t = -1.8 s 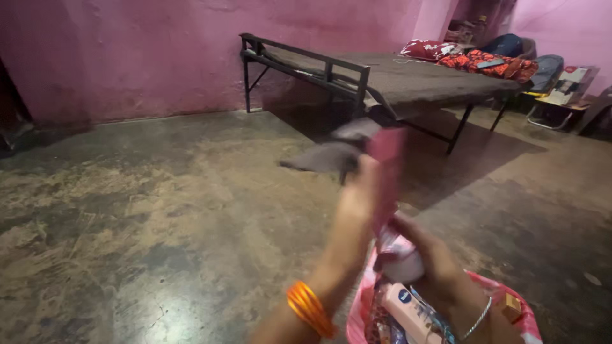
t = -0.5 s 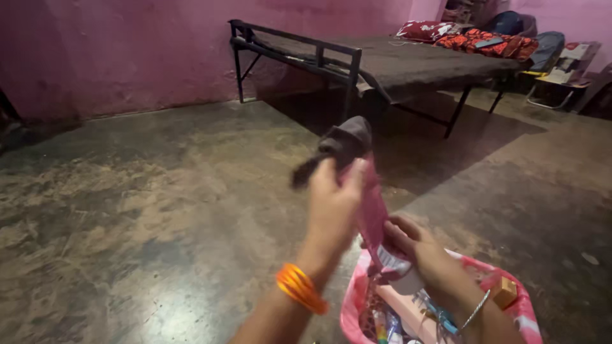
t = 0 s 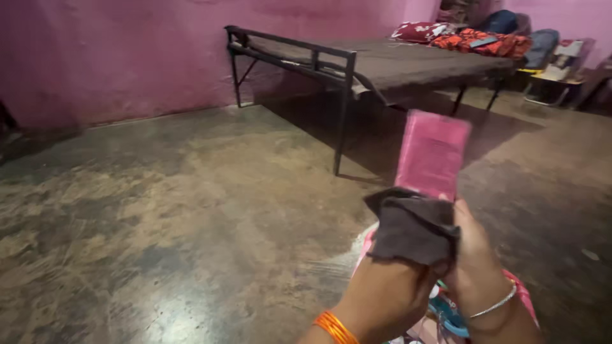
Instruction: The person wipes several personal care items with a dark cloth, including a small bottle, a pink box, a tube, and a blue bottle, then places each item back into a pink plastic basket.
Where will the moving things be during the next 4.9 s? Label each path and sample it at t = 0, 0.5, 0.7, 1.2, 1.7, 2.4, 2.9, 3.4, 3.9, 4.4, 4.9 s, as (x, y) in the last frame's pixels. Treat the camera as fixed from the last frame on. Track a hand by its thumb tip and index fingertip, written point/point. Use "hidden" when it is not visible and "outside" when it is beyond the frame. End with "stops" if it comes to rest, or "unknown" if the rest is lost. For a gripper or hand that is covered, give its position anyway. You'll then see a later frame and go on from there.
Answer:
dark cloth: (413, 229) (397, 228) (354, 195) (333, 196) (302, 218) (256, 252) (274, 266) (318, 257) (387, 261) (356, 236) (343, 240)
large pink tube with white cap: (430, 167) (446, 177) (435, 196) (399, 210) (349, 204) (289, 266) (277, 313) (287, 303) stops
left hand: (438, 268)/(439, 261) (437, 291)/(427, 246) (408, 237)/(410, 227) (359, 219)/(357, 219) (310, 198)/(319, 219) (253, 244)/(253, 245) (273, 251)/(269, 254) (319, 241)/(309, 243) (377, 232)/(369, 221) (344, 221)/(347, 221) (309, 211)/(333, 215)
right hand: (447, 201)/(438, 198) (439, 193)/(415, 192) (410, 193)/(396, 190) (373, 212)/(366, 204) (331, 240)/(339, 217) (312, 269)/(314, 251) (290, 315)/(288, 306) (366, 276)/(364, 264) (396, 332)/(402, 328) (373, 337)/(384, 324) (389, 288)/(385, 307)

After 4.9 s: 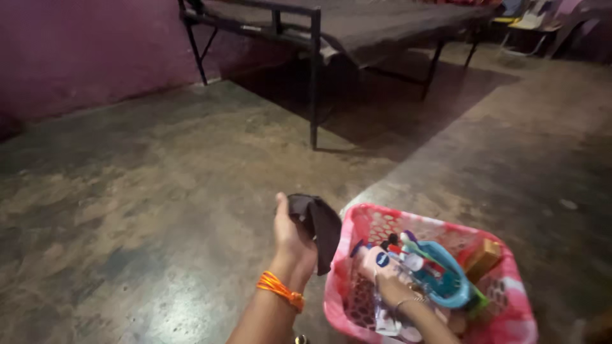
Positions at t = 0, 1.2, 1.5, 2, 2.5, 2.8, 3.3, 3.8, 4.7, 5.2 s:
dark cloth: (320, 225) (313, 145) (290, 150) (274, 178) (309, 187) (298, 173) (319, 159) (296, 146) (306, 150) (285, 142)
small yellow and white tube with green cap: hidden (315, 182) (298, 173) (274, 187) (286, 171) (297, 184) (349, 164) (348, 125) (342, 117) (349, 119)
left hand: (280, 197)/(308, 198) (277, 119)/(304, 117) (252, 128)/(273, 117) (219, 149)/(264, 150) (317, 172)/(341, 180) (262, 147)/(282, 149) (338, 159)/(356, 164) (273, 122)/(295, 117) (284, 137)/(360, 146) (296, 139)/(359, 139)
right hand: (377, 265)/(374, 284) (343, 195)/(343, 225) (322, 172)/(321, 193) (303, 205)/(307, 207) (327, 197)/(331, 177) (317, 215)/(319, 187) (366, 193)/(367, 158) (382, 167)/(392, 125) (346, 163)/(365, 143) (359, 165)/(373, 147)

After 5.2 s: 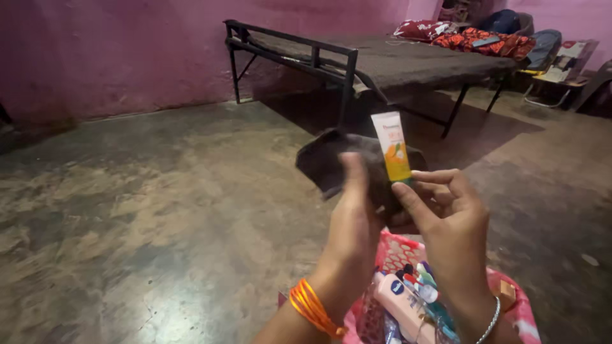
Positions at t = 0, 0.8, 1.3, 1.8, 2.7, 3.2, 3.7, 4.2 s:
dark cloth: (339, 162) (388, 181) (343, 174) (342, 181) (342, 170) (343, 159) (360, 176) (357, 203)
small yellow and white tube with green cap: (394, 150) (360, 150) (356, 191) (349, 202) (365, 147) (359, 163) (370, 152) (393, 194)
left hand: (352, 161)/(400, 167) (379, 179)/(360, 167) (332, 170)/(353, 173) (321, 177)/(336, 170) (319, 165)/(338, 150) (345, 157)/(353, 151) (357, 168)/(382, 172) (348, 209)/(364, 201)
right hand: (399, 189)/(411, 175) (394, 200)/(399, 184) (362, 212)/(371, 193) (359, 223)/(369, 210) (397, 184)/(400, 172) (370, 202)/(382, 182) (384, 194)/(396, 172) (388, 209)/(402, 165)

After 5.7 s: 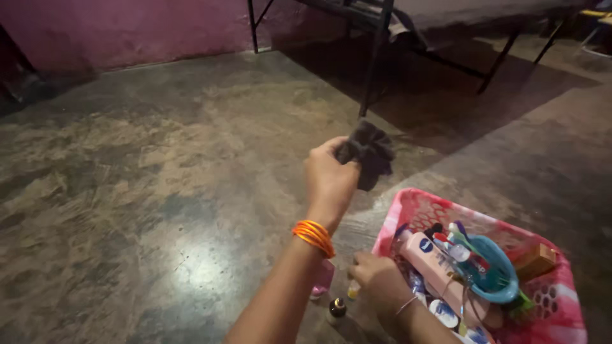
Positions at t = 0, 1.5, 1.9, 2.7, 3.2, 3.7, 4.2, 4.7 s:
dark cloth: (367, 155) (380, 167) (403, 176) (390, 180) (376, 181) (377, 184) (456, 195) (439, 89)
small yellow and white tube with green cap: (354, 288) (348, 302) (348, 302) (348, 302) (348, 302) (348, 302) hidden hidden
purple and white tube with blue cap: (417, 287) (417, 287) (417, 287) (417, 287) (407, 277) (412, 261) (436, 170) (497, 173)
left hand: (355, 156)/(355, 140) (368, 169)/(372, 157) (394, 175)/(398, 166) (380, 181)/(386, 173) (363, 183)/(367, 175) (361, 182)/(370, 150) (458, 206)/(460, 169) (473, 131)/(475, 96)
right hand: (354, 282)/(349, 273) (375, 284)/(370, 264) (436, 312)/(440, 310) (414, 301)/(416, 292) (398, 297)/(415, 270) (413, 267)/(403, 268) (464, 178)/(445, 169) (491, 140)/(451, 136)

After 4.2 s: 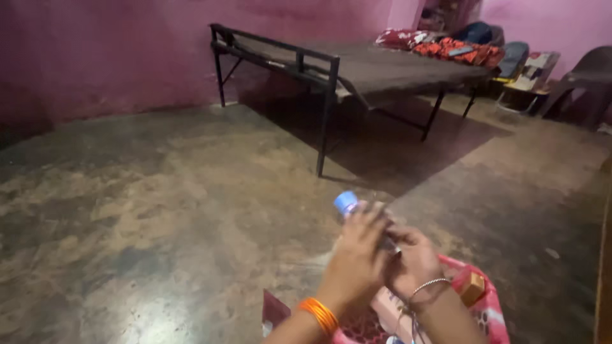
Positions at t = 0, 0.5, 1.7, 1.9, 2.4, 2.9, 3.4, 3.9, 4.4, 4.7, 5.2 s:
dark cloth: (384, 239) (357, 157) (318, 175) (307, 184) (327, 187) (335, 204) (323, 190) (386, 216) (402, 202) (429, 223) (393, 213)
purple and white tube with blue cap: (361, 220) (389, 219) (345, 216) (354, 217) (360, 236) (347, 188) (352, 207) (384, 190) (391, 184) (431, 185) (432, 188)
left hand: (387, 247)/(386, 216) (382, 189)/(383, 162) (309, 164)/(320, 169) (322, 174)/(321, 166) (338, 184)/(334, 194) (322, 167)/(338, 173) (336, 178)/(336, 170) (393, 244)/(396, 203) (416, 238)/(415, 194) (443, 280)/(457, 244) (385, 246)/(407, 229)
right hand: (397, 222)/(382, 215) (406, 192)/(376, 190) (363, 212)/(343, 211) (370, 217)/(346, 206) (368, 244)/(353, 223) (354, 225)/(337, 185) (342, 236)/(346, 198) (423, 198)/(373, 194) (454, 193)/(388, 190) (463, 177)/(405, 174) (458, 173)/(416, 156)

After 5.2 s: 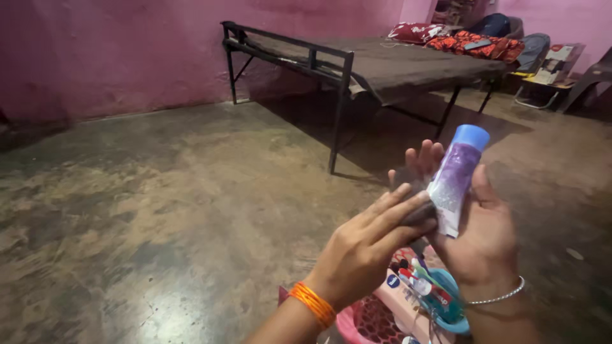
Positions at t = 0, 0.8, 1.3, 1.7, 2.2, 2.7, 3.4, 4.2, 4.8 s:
dark cloth: (413, 205) (424, 195) (454, 199) (408, 190) (399, 205) (412, 194) (422, 220) (317, 174) (345, 194)
purple and white tube with blue cap: (455, 180) (431, 168) (467, 165) (451, 176) (432, 180) (440, 166) (422, 159) (349, 234) (372, 214)
left hand: (405, 240)/(428, 223) (451, 254)/(461, 213) (484, 255)/(489, 214) (428, 206)/(423, 180) (446, 258)/(451, 210) (451, 240)/(476, 210) (412, 197)/(391, 141) (330, 149)/(324, 144) (357, 190)/(346, 192)
right hand: (485, 163)/(438, 145) (452, 177)/(403, 166) (479, 181)/(441, 156) (454, 164)/(409, 162) (474, 186)/(418, 174) (497, 181)/(420, 167) (450, 162)/(391, 154) (355, 212)/(331, 228) (374, 226)/(399, 216)

